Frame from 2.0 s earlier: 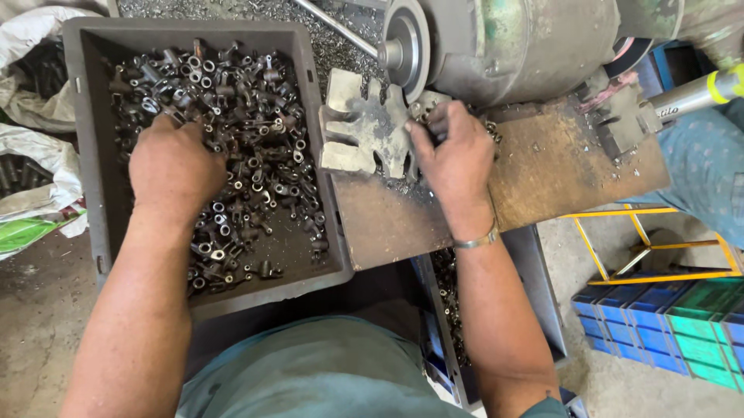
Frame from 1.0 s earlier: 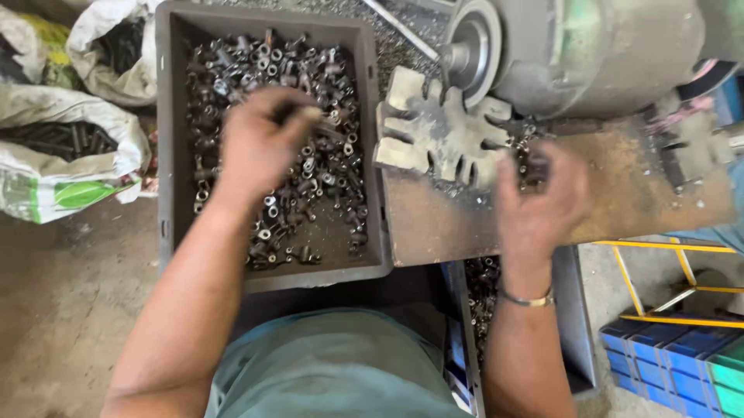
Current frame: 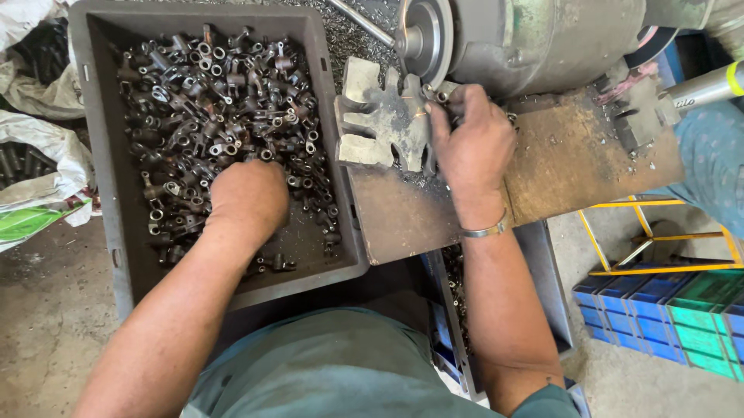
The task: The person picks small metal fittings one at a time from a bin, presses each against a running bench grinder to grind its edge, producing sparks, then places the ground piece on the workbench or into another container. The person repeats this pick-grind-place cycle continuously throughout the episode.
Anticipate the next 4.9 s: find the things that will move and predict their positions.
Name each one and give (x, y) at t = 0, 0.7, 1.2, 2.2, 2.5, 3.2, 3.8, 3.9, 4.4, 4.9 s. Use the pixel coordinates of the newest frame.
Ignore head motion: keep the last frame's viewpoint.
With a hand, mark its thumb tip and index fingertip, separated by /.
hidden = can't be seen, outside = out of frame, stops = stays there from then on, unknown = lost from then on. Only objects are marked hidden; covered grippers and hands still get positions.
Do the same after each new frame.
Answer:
small metal fitting: (439, 99) (489, 104) hidden hidden hidden hidden hidden hidden hidden hidden
small metal fitting: hidden (269, 137) (377, 163) (442, 99) (480, 114) hidden hidden hidden hidden hidden
small metal fitting: hidden hidden hidden hidden (274, 149) (443, 118) (435, 96) (434, 94) (493, 109) hidden
small metal fitting: hidden hidden hidden hidden hidden hidden hidden hidden (283, 138) (420, 136)
left hand: (270, 187)/(271, 190) (281, 155)/(271, 139) (325, 172)/(331, 148) (291, 187)/(292, 179) (291, 156)/(284, 136) (312, 188)/(306, 176) (314, 219)/(312, 192) (313, 216)/(313, 194) (309, 161)/(302, 152) (323, 189)/(321, 184)
right hand: (433, 106)/(457, 100) (467, 122)/(493, 115) (381, 161)/(396, 150) (418, 97)/(446, 87) (456, 113)/(481, 106) (426, 124)/(452, 106) (429, 106)/(457, 97) (425, 104)/(455, 95) (464, 130)/(489, 125) (403, 141)/(426, 118)

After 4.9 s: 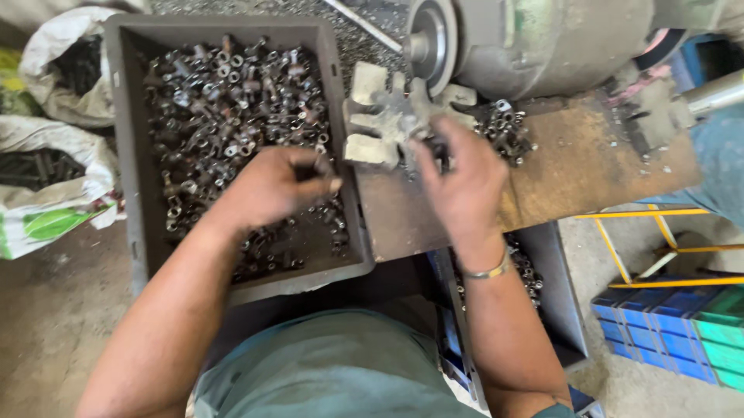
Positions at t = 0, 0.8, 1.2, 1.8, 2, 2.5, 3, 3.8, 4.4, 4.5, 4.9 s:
small metal fitting: (428, 139) (445, 103) (430, 113) hidden hidden hidden hidden hidden hidden hidden hidden
small metal fitting: hidden hidden hidden (327, 185) (331, 194) (448, 104) (451, 97) (500, 113) hidden hidden hidden
small metal fitting: hidden hidden hidden hidden hidden hidden hidden (323, 206) (444, 136) (450, 121) (448, 105)
left hand: (334, 192)/(332, 188) (311, 218)/(322, 207) (321, 211)/(332, 200) (319, 198)/(333, 163) (329, 216)/(350, 154) (341, 253)/(331, 229) (335, 256)/(321, 238) (326, 222)/(340, 207) (322, 161)/(326, 149) (315, 149)/(315, 144) (310, 149)/(307, 150)
right hand: (411, 145)/(433, 122) (434, 111)/(466, 101) (435, 125)/(449, 123) (356, 209)/(374, 183) (328, 219)/(337, 185) (440, 113)/(466, 91) (443, 108)/(472, 97) (484, 134)/(504, 127) (422, 145)/(446, 119) (436, 129)/(462, 102) (439, 111)/(465, 102)

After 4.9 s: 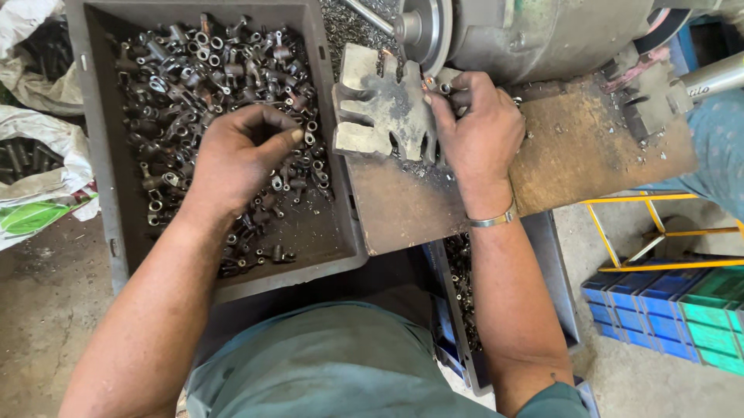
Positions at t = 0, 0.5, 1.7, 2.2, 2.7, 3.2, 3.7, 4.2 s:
small metal fitting: (442, 88) (438, 78) (550, 141) (550, 141) (550, 141) (550, 141) (550, 141) hidden
small metal fitting: hidden hidden (312, 197) (443, 136) (438, 85) (423, 76) (470, 136) hidden
left hand: (298, 136)/(294, 137) (276, 113)/(264, 108) (304, 198)/(318, 151) (325, 167)/(328, 135) (320, 151)/(320, 141) (236, 98)/(224, 84) (219, 131)/(219, 117) (264, 106)/(263, 86)
right hand: (433, 95)/(459, 85) (424, 81)/(453, 78) (316, 220)/(326, 190) (412, 135)/(438, 112) (429, 90)/(455, 86) (417, 90)/(445, 85) (463, 138)/(483, 135) (475, 139)/(494, 129)

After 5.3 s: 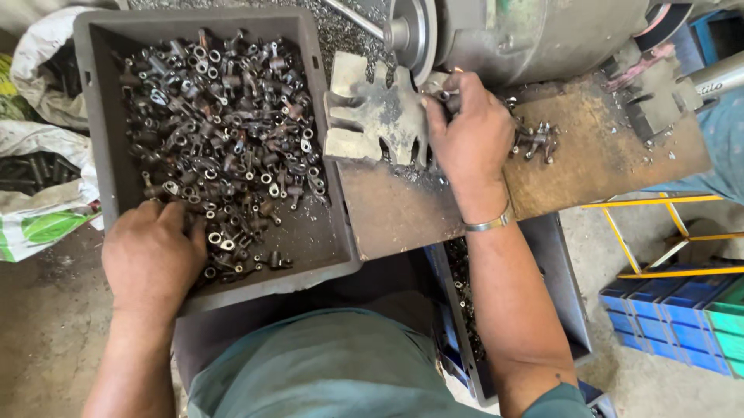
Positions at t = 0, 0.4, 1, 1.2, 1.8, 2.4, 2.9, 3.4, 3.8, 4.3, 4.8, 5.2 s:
small metal fitting: hidden hidden hidden hidden (363, 238) (431, 93) (435, 84) (484, 107) hidden hidden hidden hidden
small metal fitting: hidden hidden hidden hidden hidden hidden hidden (203, 231) (377, 209) (428, 90) (438, 103) (428, 90)
left hand: (199, 222)/(178, 215) (198, 228)/(177, 226) (204, 222)/(178, 225) (211, 220)/(182, 216) (353, 250)/(353, 213) (217, 250)/(230, 228) (219, 260)/(229, 237) (223, 236)/(221, 212) (362, 227)/(360, 193) (196, 213)/(207, 198) (198, 222)/(200, 205) (206, 224)/(201, 201)
right hand: (426, 99)/(450, 86) (422, 107)/(446, 100) (423, 102)/(452, 92) (416, 96)/(445, 89) (383, 249)/(397, 207) (421, 105)/(448, 92) (425, 93)/(454, 83) (469, 122)/(493, 114) (382, 218)/(401, 201) (419, 100)/(440, 90) (425, 106)/(452, 93) (422, 100)/(451, 91)

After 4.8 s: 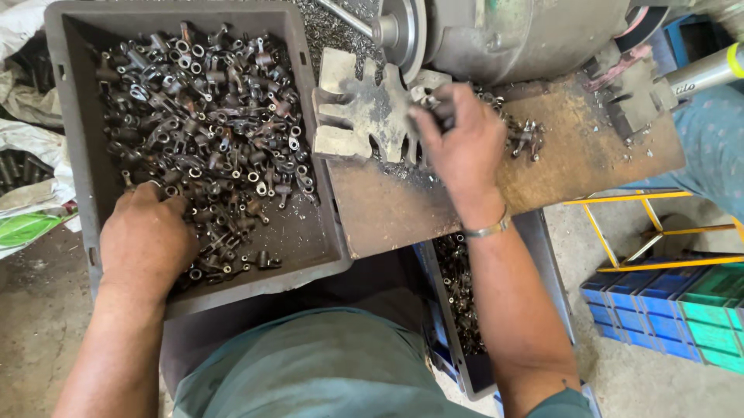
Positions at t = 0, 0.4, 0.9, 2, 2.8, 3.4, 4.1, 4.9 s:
small metal fitting: (425, 101) (416, 88) (403, 97) hidden hidden hidden hidden hidden
small metal fitting: hidden hidden hidden (419, 91) (421, 87) (405, 116) hidden hidden
small metal fitting: hidden hidden hidden hidden hidden hidden (213, 162) (415, 104)
left hand: (180, 222)/(182, 205) (189, 224)/(183, 200) (192, 209)/(183, 194) (213, 192)/(190, 182) (217, 200)/(193, 185) (219, 185)/(203, 164) (235, 164)/(234, 149) (258, 118)/(235, 83)
right hand: (413, 104)/(439, 92) (410, 99)/(438, 89) (400, 109)/(425, 100) (407, 105)/(432, 91) (410, 93)/(440, 85) (403, 119)/(424, 115) (386, 193)/(401, 186) (408, 115)/(431, 90)

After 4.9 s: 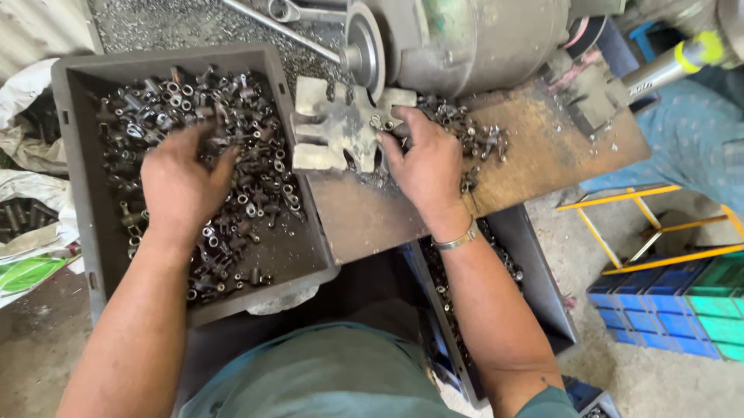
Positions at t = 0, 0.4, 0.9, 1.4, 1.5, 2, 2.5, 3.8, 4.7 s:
small metal fitting: (386, 124) (386, 107) (388, 106) (383, 136) (440, 147) hidden hidden hidden hidden
small metal fitting: hidden hidden hidden hidden hidden (294, 178) (395, 112) (430, 113) hidden
small metal fitting: hidden hidden hidden hidden hidden hidden hidden (251, 168) (393, 114)
left hand: (244, 149)/(221, 119) (227, 154)/(205, 138) (263, 189)/(253, 168) (293, 205)/(299, 195) (287, 197)/(291, 181) (282, 185)/(281, 169) (285, 202)/(277, 181) (273, 170)/(265, 156) (310, 197)/(311, 183)
right hand: (381, 134)/(399, 110) (383, 116)/(401, 105) (380, 113)/(399, 104) (399, 147)/(411, 140) (423, 134)/(441, 129) (306, 186)/(320, 169) (385, 123)/(407, 119) (412, 133)/(432, 126) (385, 124)/(405, 107)

